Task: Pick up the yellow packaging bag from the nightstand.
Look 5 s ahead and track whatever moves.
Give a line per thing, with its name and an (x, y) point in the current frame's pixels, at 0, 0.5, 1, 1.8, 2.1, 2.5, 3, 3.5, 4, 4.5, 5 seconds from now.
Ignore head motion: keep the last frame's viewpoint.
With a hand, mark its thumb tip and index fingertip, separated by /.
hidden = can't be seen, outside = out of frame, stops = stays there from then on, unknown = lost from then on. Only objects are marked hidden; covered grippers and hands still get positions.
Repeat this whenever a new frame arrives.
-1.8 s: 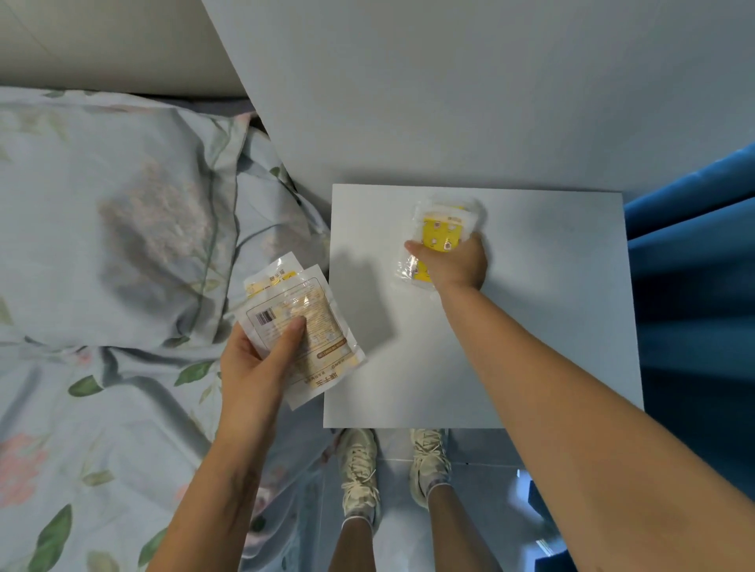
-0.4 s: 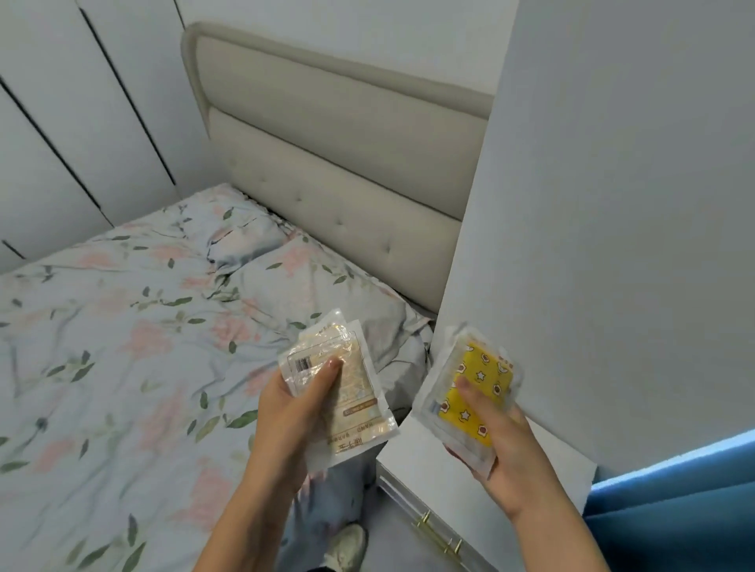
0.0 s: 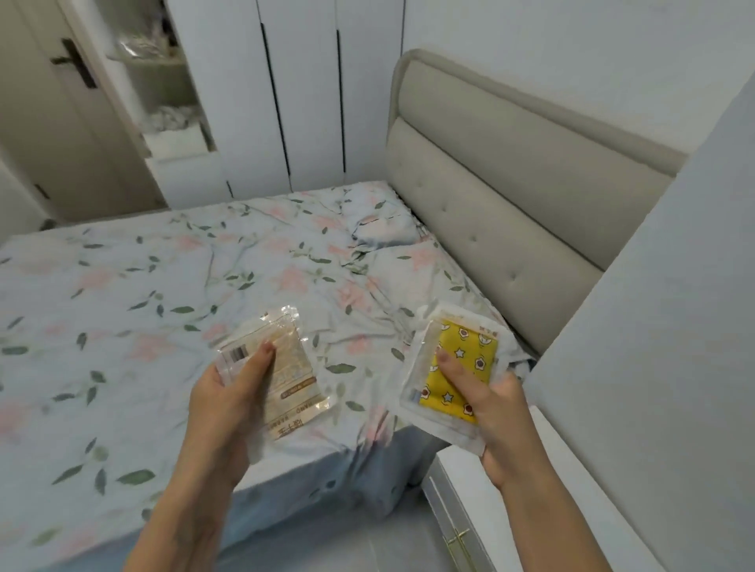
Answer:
yellow patterned packets: (454, 372) outside outside outside outside outside outside outside outside outside outside
packets with beige barcode label: (276, 380) outside hidden hidden hidden outside outside outside outside outside outside
left hand: (268, 347)/(275, 347) outside unknown
right hand: (443, 362)/(439, 343) outside outside outside outside outside outside outside outside outside outside

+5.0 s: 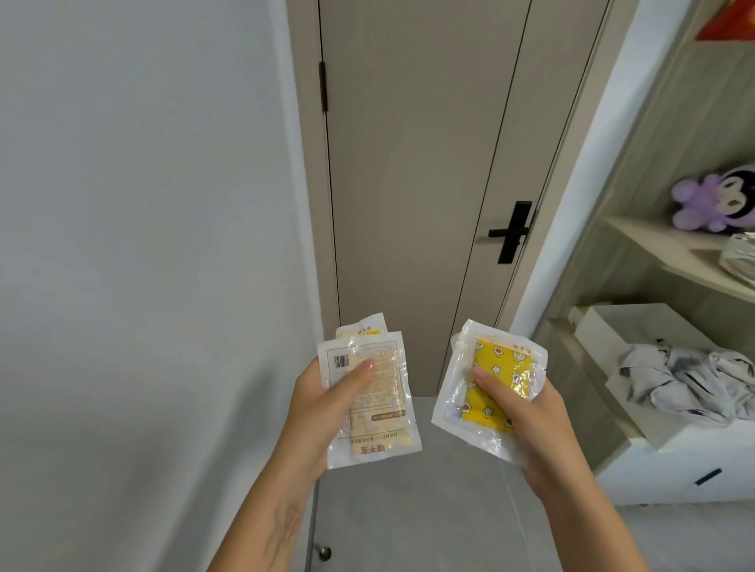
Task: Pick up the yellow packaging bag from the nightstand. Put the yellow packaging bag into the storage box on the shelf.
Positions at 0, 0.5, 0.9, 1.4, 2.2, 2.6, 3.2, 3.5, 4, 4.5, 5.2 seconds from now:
yellow patterned packets: (493, 387) (484, 265) (571, 260) (700, 275) outside outside outside outside outside outside outside
packets with beige barcode label: (368, 396) (411, 251) (506, 231) (637, 238) outside hidden hidden hidden hidden hidden hidden
left hand: (369, 363)/(369, 355) (416, 235)/(415, 232) (516, 219)/(517, 217) (655, 225)/(652, 231) outside outside outside outside outside outside outside
right hand: (478, 378)/(478, 362) (470, 244)/(477, 241) (561, 234)/(568, 232) (712, 243)/(709, 248) outside outside outside outside outside outside outside

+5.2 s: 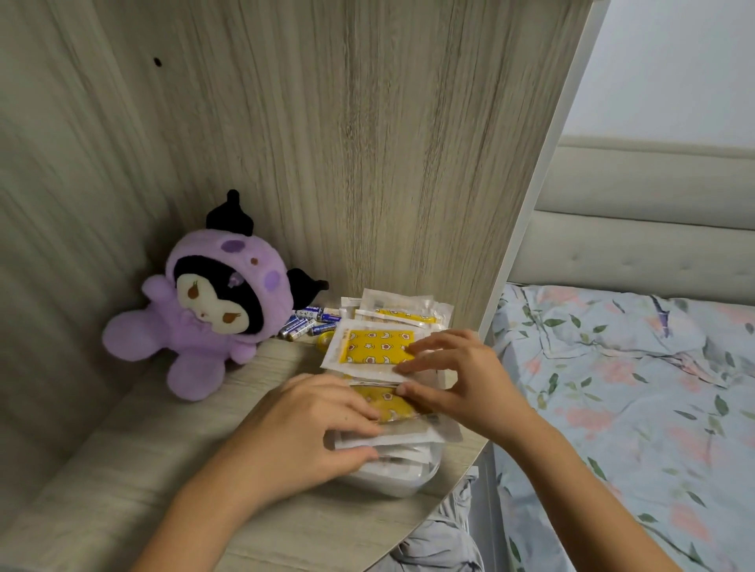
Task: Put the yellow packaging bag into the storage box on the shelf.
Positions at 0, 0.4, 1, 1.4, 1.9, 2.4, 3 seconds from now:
left hand: (383, 459)/(388, 428) (357, 472)/(360, 450) (377, 455)/(368, 446) (377, 454)/(366, 443) (355, 303)/(356, 281) (370, 290)/(374, 293) (366, 293)/(370, 293)
right hand: (395, 391)/(393, 371) (400, 390)/(399, 374) (409, 301)/(406, 272) (365, 300)/(361, 297) (424, 287)/(425, 296) (433, 291)/(433, 304) (435, 289)/(433, 307)

